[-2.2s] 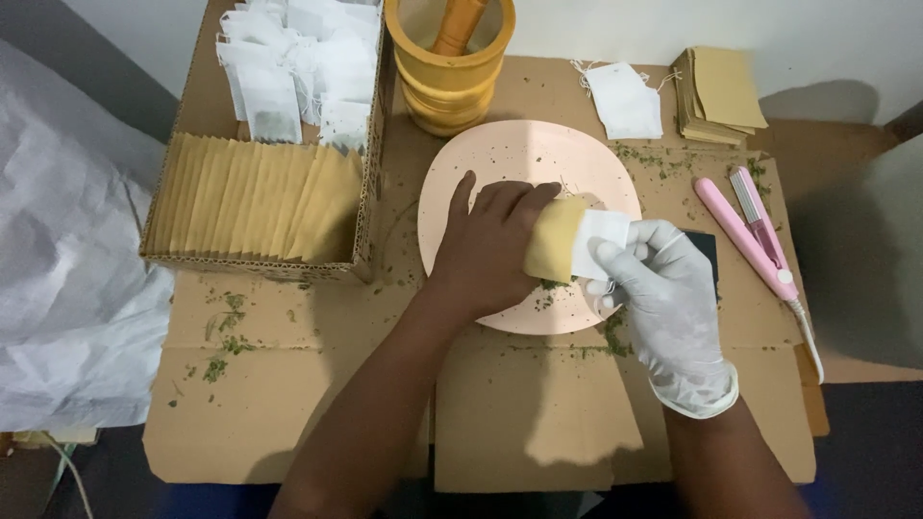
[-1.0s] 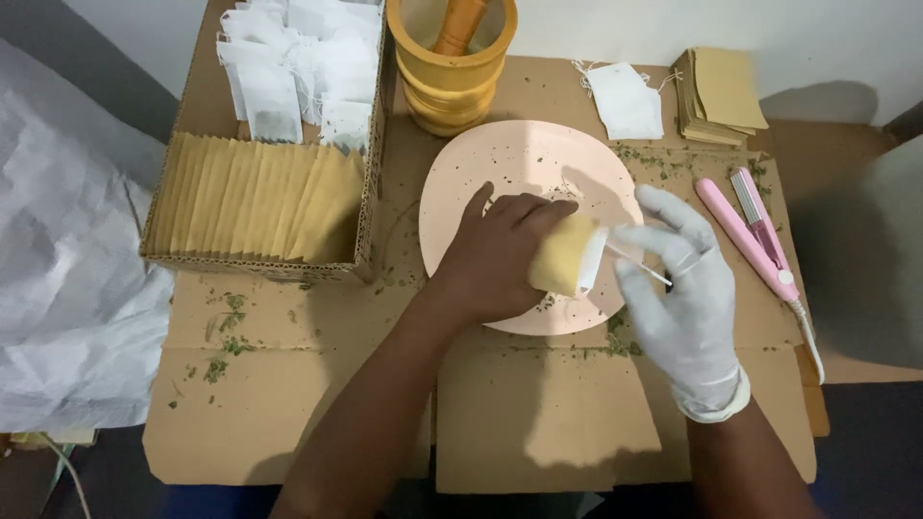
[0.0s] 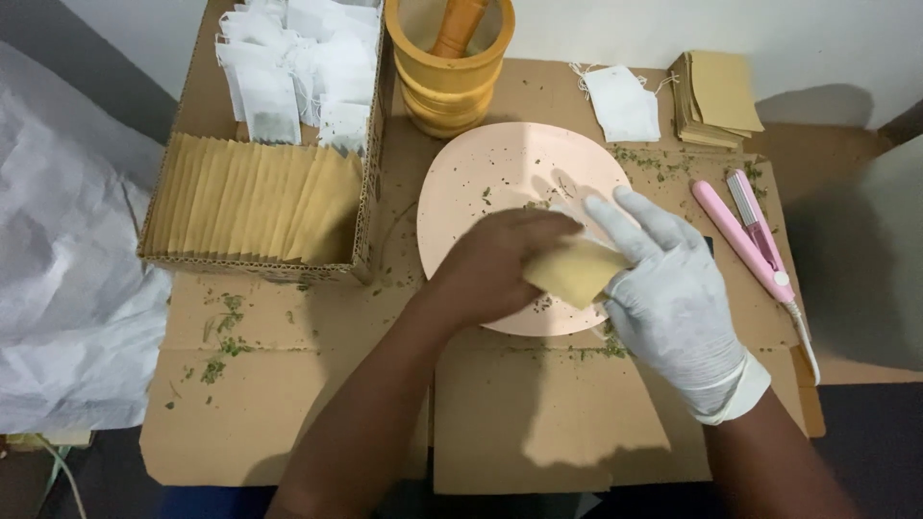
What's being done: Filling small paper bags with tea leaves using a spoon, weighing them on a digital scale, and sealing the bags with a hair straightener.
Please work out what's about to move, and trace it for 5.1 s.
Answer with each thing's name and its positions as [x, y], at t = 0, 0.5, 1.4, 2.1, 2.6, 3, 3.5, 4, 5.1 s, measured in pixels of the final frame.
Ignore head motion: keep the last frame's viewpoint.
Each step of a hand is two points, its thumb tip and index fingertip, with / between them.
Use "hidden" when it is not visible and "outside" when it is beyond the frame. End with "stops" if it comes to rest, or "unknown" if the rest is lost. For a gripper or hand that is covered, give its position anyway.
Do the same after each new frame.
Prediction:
brown paper pouch: [575, 271] [559, 239] [520, 242] [518, 242] [518, 241] [518, 241] [515, 238] [512, 236] [508, 233]
left hand: [539, 285]/[575, 230] [501, 213]/[523, 151] [489, 201]/[495, 171] [484, 204]/[491, 174] [478, 199]/[491, 177] [477, 199]/[488, 177] [477, 197]/[489, 170] [479, 199]/[490, 173] [472, 195]/[478, 167]
right hand: [607, 283]/[607, 291] [588, 267]/[581, 218] [532, 284]/[544, 273] [544, 281]/[530, 263] [544, 278]/[535, 262] [540, 294]/[532, 265] [536, 298]/[535, 279] [542, 267]/[562, 272] [531, 306]/[533, 267]

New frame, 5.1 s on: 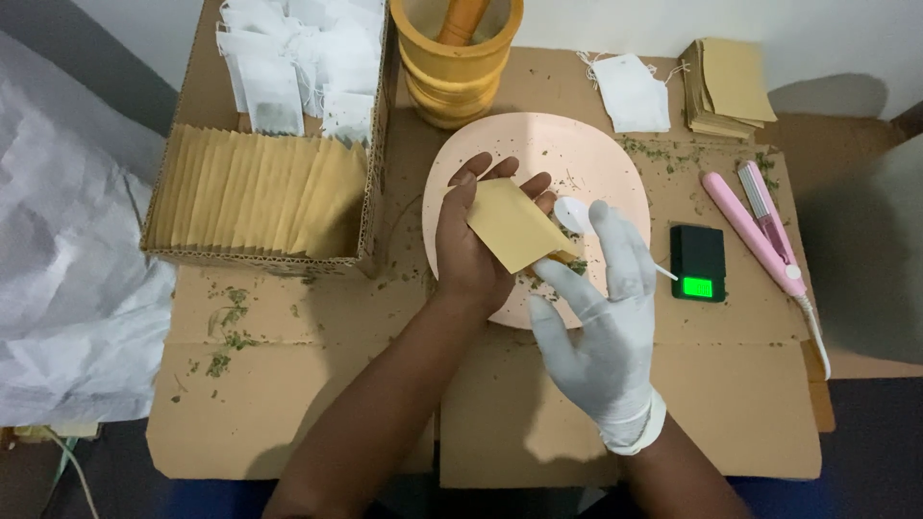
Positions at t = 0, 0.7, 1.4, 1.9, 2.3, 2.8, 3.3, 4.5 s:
brown paper pouch: [513, 225] [515, 223] [515, 226] [512, 227] [511, 224] [510, 225] [510, 227] [538, 213]
left hand: [477, 186]/[484, 157] [478, 184]/[484, 157] [473, 185]/[486, 158] [474, 187]/[484, 159] [472, 183]/[482, 159] [472, 184]/[481, 158] [464, 183]/[483, 159] [505, 209]/[494, 159]
right hand: [536, 300]/[538, 259] [540, 304]/[549, 258] [528, 302]/[540, 257] [518, 296]/[523, 253] [538, 295]/[545, 261] [533, 293]/[545, 255] [534, 292]/[542, 258] [596, 247]/[625, 182]

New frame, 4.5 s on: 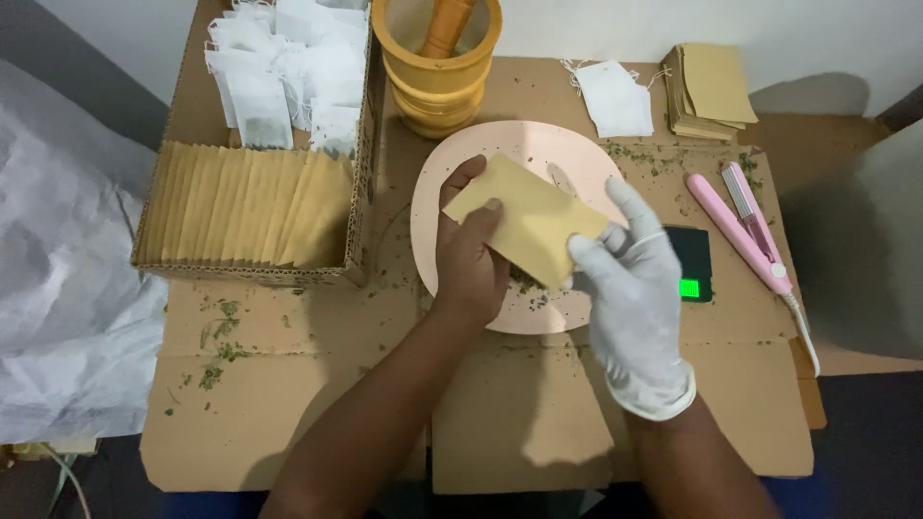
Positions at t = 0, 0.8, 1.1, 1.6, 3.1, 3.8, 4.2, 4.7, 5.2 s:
brown paper pouch: [526, 218] [567, 278] [569, 284] [567, 281] [563, 283] [566, 290] [579, 294] [585, 303] [589, 308]
pink hair straightener: [741, 231] [741, 231] [741, 231] [741, 231] [749, 218] [763, 219] [681, 264] [646, 291] [645, 289]
left hand: [494, 214]/[482, 166] [547, 274]/[551, 261] [552, 270]/[552, 258] [554, 252]/[555, 258] [546, 257]/[540, 257] [549, 266]/[548, 262] [561, 272]/[562, 275] [574, 281]/[571, 277] [579, 285]/[568, 293]
right hand: [583, 249]/[610, 185] [605, 248]/[608, 181] [605, 253]/[621, 192] [609, 259]/[625, 205] [735, 216]/[751, 205] [758, 237]/[769, 202] [681, 296]/[683, 223] [637, 321]/[635, 258] [637, 322]/[637, 261]

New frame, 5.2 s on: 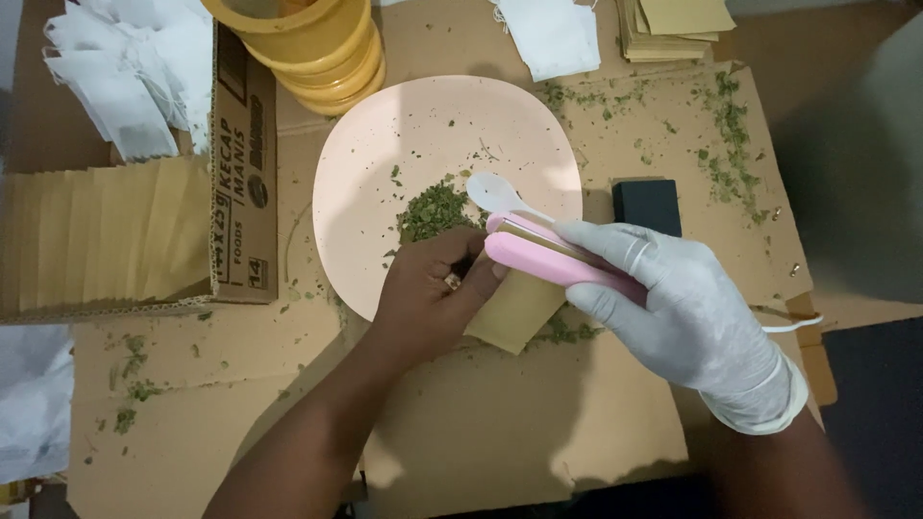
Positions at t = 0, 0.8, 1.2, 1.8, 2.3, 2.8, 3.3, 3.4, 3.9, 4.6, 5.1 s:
brown paper pouch: [519, 293] [520, 292] [518, 301] [509, 333] [505, 343] stops
pink hair straightener: [583, 261] [584, 261] [582, 274] [565, 315] [554, 318] stops
left hand: [501, 266]/[495, 276] [501, 268]/[497, 275] [503, 274]/[507, 269] [481, 321]/[496, 301] [473, 344]/[497, 323] [473, 354]/[493, 338] [468, 361]/[490, 345] [471, 362]/[491, 344] [474, 360]/[488, 342] [473, 359]/[495, 336] [476, 360]/[501, 334]
right hand: [578, 303]/[569, 227] [580, 301]/[571, 228] [576, 315]/[570, 239] [562, 346]/[566, 281] [552, 353]/[556, 287] [541, 354]/[547, 297] stops

